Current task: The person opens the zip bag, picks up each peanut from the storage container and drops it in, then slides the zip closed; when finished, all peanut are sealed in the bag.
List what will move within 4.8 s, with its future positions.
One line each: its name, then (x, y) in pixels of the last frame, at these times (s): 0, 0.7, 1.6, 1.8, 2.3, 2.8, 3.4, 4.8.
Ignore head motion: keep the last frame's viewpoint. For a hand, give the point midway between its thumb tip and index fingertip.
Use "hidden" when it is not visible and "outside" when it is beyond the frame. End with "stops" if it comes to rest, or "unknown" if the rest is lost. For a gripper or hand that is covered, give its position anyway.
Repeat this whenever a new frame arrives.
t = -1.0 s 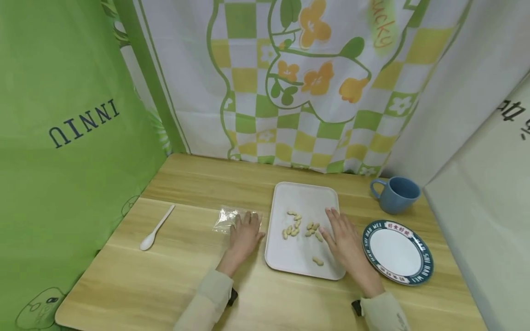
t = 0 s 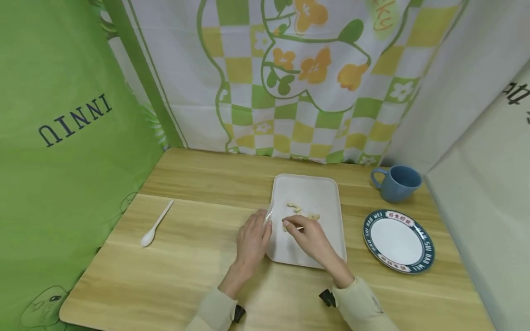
clear plastic zip bag: (263, 221) (280, 222) (282, 221) (283, 221) (285, 223) (283, 222) (280, 227) (274, 242)
left hand: (272, 216) (290, 224) (288, 234) (286, 234) (285, 238) (286, 236) (283, 238) (295, 240)
right hand: (287, 221) (290, 222) (291, 229) (289, 230) (288, 232) (290, 232) (289, 235) (294, 232)

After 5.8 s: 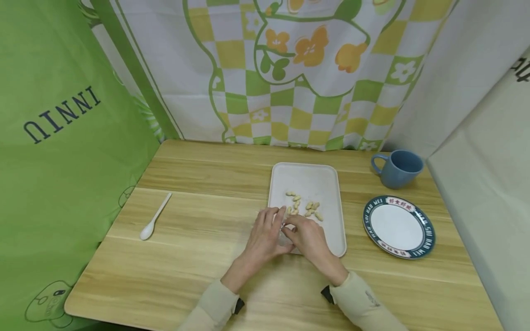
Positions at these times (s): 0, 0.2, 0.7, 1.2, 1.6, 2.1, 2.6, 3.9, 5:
clear plastic zip bag: (281, 234) (281, 233) (284, 229) (276, 223) (272, 219) (273, 218) stops
peanut in shell: hidden hidden hidden hidden (318, 241) (317, 238) (316, 226) (277, 211) hidden
left hand: (294, 226) (295, 229) (292, 227) (285, 220) (281, 216) (282, 215) stops
right hand: (286, 226) (286, 227) (284, 225) (298, 212) (322, 216) (317, 235) (316, 222) (281, 210) (319, 213)

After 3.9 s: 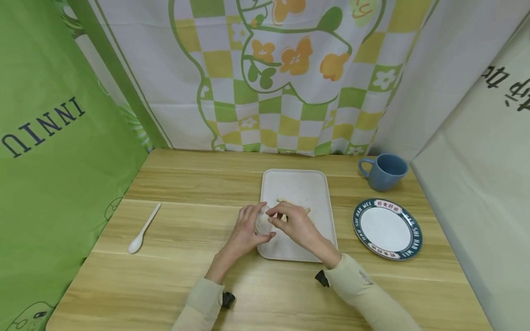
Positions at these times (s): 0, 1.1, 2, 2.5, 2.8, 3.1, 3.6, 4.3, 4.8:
peanut in shell: hidden (308, 219) (296, 214) (274, 214) (269, 220) (268, 221) hidden hidden hidden
right hand: (272, 216) (310, 217) (299, 212) (278, 212) (273, 219) (273, 219) (312, 204) (309, 211) (312, 210)

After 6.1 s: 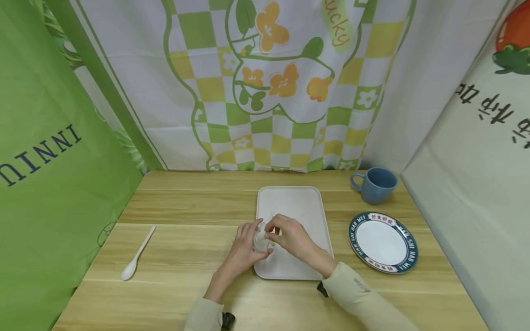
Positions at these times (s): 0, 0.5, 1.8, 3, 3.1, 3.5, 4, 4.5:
peanut in shell: hidden hidden (295, 233) (272, 229) (270, 230) (264, 234) hidden hidden
right hand: (270, 233) (279, 221) (300, 232) (276, 228) (275, 230) (269, 234) (290, 214) (303, 224)

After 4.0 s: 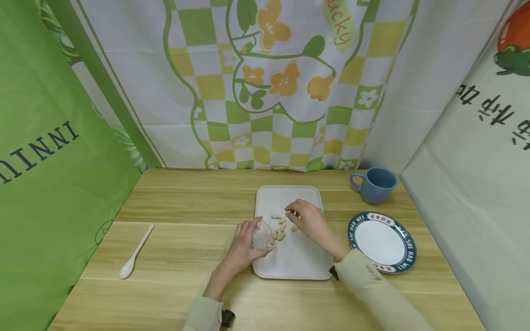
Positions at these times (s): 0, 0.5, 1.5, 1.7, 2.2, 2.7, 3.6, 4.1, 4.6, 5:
peanut in shell: (294, 228) (294, 228) (294, 225) (291, 219) (280, 219) (266, 228) hidden hidden hidden hidden
right hand: (289, 213) (302, 223) (298, 222) (295, 218) (284, 217) (272, 227) (283, 215) (287, 217) (285, 219) (284, 213)

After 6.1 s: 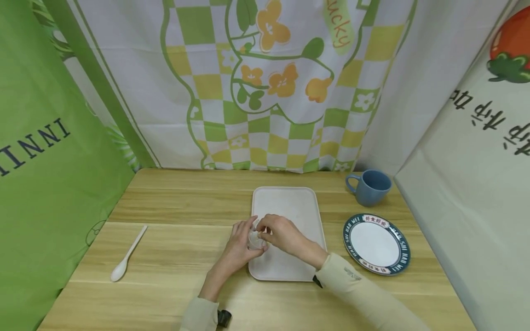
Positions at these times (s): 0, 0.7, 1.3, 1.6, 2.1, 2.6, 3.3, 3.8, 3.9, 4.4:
peanut in shell: (272, 218) (272, 218) (272, 218) (272, 218) (272, 216) (267, 210) (261, 226) hidden hidden hidden
right hand: (263, 233) (278, 212) (278, 215) (277, 217) (277, 215) (272, 209) (264, 227) (267, 219) (273, 214) (283, 222)

